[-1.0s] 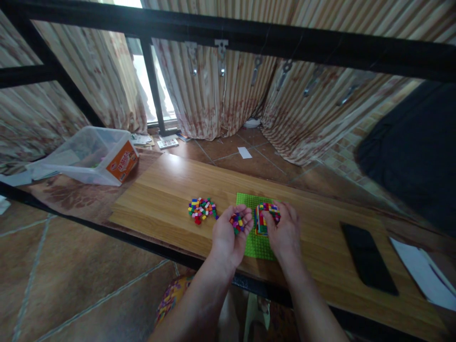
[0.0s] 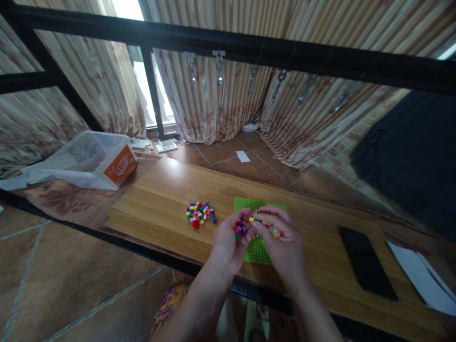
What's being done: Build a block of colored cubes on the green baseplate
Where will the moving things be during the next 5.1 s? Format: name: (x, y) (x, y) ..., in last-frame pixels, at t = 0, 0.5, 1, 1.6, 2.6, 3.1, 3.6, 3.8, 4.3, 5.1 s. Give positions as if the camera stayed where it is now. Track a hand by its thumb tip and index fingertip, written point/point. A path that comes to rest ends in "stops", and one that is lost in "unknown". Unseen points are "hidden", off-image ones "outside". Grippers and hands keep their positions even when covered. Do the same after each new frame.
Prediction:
small yellow cube: hidden hidden (243, 215) (242, 214) (243, 216) (246, 216) (257, 220) (258, 221) hidden hidden
left hand: (243, 214)/(249, 212) (258, 214)/(255, 227) (243, 212)/(246, 218) (241, 211)/(245, 217) (244, 211)/(245, 218) (248, 212)/(248, 220) (259, 213)/(258, 228) (261, 216)/(258, 228) (259, 214)/(259, 229) (245, 211)/(252, 216)
right hand: (256, 223)/(252, 219) (256, 223)/(254, 221) (276, 216)/(270, 211) (262, 220)/(259, 219) (263, 219)/(261, 220) (277, 215)/(270, 214) (260, 225)/(255, 220) (259, 225)/(255, 222) (262, 227)/(251, 223) (263, 223)/(260, 222)

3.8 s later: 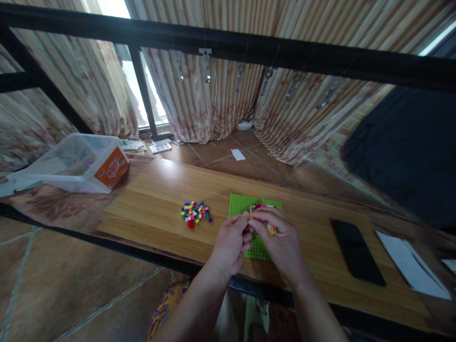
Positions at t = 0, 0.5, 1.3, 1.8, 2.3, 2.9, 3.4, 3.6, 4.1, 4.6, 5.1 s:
handful of small colored cubes: hidden hidden hidden (236, 224) (234, 227) (243, 234) (237, 228) (244, 232) (241, 229) stops
small orange cube: hidden hidden hidden hidden hidden (244, 222) (270, 215) (266, 215) (254, 216) hidden hidden
left hand: (254, 212)/(251, 224) (252, 211)/(252, 226) (239, 208)/(246, 213) (237, 209)/(245, 213) (233, 209)/(245, 212) (242, 211)/(249, 214) (238, 213)/(247, 214) (251, 215)/(256, 221) (259, 214)/(258, 226) (244, 209)/(248, 214) (244, 211)/(249, 215)
right hand: (252, 221)/(249, 219) (256, 223)/(245, 220) (257, 219)/(254, 218) (257, 220)/(254, 220) (261, 218)/(258, 215) (249, 225)/(241, 218) (274, 215)/(266, 218) (272, 216)/(262, 219) (260, 222)/(253, 217) (263, 221)/(262, 219) (260, 219)/(261, 216)

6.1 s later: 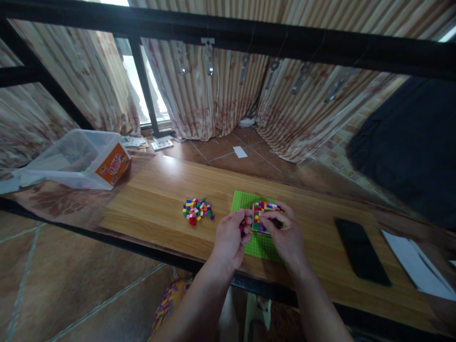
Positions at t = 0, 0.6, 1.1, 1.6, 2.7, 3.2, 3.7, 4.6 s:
left hand: (247, 211)/(252, 213) (238, 208)/(249, 211) (238, 209)/(248, 208) (256, 213)/(252, 218) (252, 205)/(251, 214) (242, 203)/(254, 202) (247, 208)/(260, 208) (238, 207)/(243, 206)
right hand: (262, 217)/(261, 218) (265, 216)/(264, 214) (273, 216)/(269, 213) (264, 214)/(270, 205) (272, 211)/(275, 204) (266, 218)/(257, 211) (261, 219)/(254, 217) (266, 218)/(264, 216)

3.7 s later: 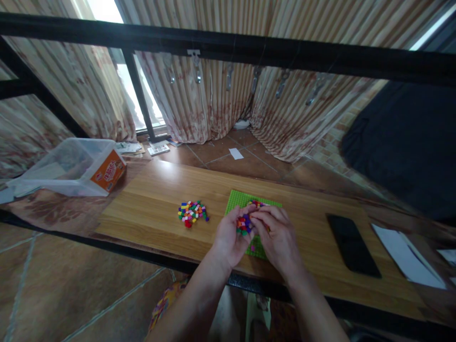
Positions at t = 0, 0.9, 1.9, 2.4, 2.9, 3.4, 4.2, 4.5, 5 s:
handful of small colored cubes: (244, 225) (231, 221) (231, 221) (230, 221) (238, 226) hidden hidden (244, 230) (242, 230)
small pink cube: (254, 248) (254, 248) (254, 248) (261, 234) (268, 221) (269, 222) (277, 216) hidden hidden
left hand: (240, 208)/(252, 207) (232, 207)/(237, 206) (232, 207)/(237, 207) (231, 207)/(235, 206) (241, 216)/(242, 215) (251, 226)/(253, 224) (252, 226)/(254, 225) (246, 220)/(249, 218) (245, 216)/(248, 216)
right hand: (254, 218)/(248, 217) (259, 217)/(258, 215) (264, 221)/(261, 220) (249, 250)/(247, 251) (270, 224)/(265, 221) (272, 223)/(266, 225) (281, 216)/(278, 216) (271, 216)/(280, 208) (268, 216)/(277, 206)

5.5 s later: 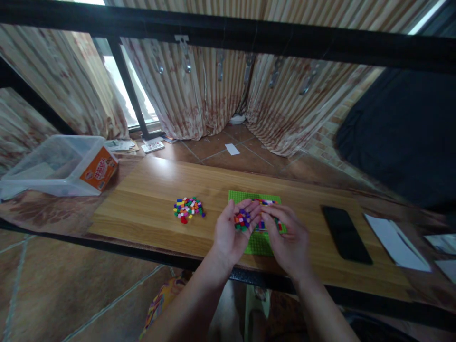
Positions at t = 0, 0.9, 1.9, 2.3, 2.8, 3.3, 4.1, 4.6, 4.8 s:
left hand: (233, 200)/(250, 201) (229, 202)/(241, 203) (235, 208)/(241, 208) (235, 208)/(242, 208) (235, 207)/(244, 208) (240, 205)/(256, 211) (235, 207)/(247, 210) stops
right hand: (269, 215)/(261, 210) (274, 215)/(272, 214) (269, 217)/(268, 216) (273, 209)/(280, 202) (267, 210)/(275, 201) (265, 215)/(258, 208) (279, 214)/(276, 212) (271, 216)/(269, 219) (270, 216)/(270, 221)

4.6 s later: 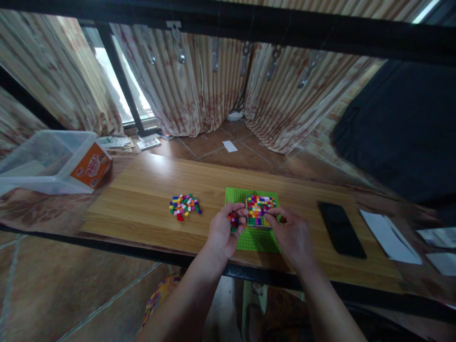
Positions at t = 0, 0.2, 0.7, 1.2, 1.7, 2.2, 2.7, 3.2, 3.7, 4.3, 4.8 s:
small purple cube: hidden hidden hidden hidden hidden hidden (246, 215) (250, 217) (271, 213) stops
left hand: (233, 204)/(243, 206) (233, 204)/(242, 206) (234, 205)/(242, 206) (234, 205)/(242, 206) (230, 202)/(241, 203) (229, 198)/(243, 201) (227, 194)/(249, 198) (231, 195)/(253, 200) (222, 195)/(235, 198) stops
right hand: (267, 213)/(266, 216) (266, 213)/(266, 218) (268, 215)/(262, 212) (269, 215)/(264, 215) (270, 206)/(276, 200) (266, 208)/(274, 200) (253, 219)/(246, 211) (253, 218)/(250, 214) (272, 213)/(273, 213) (271, 213)/(270, 216) (271, 214)/(270, 216)

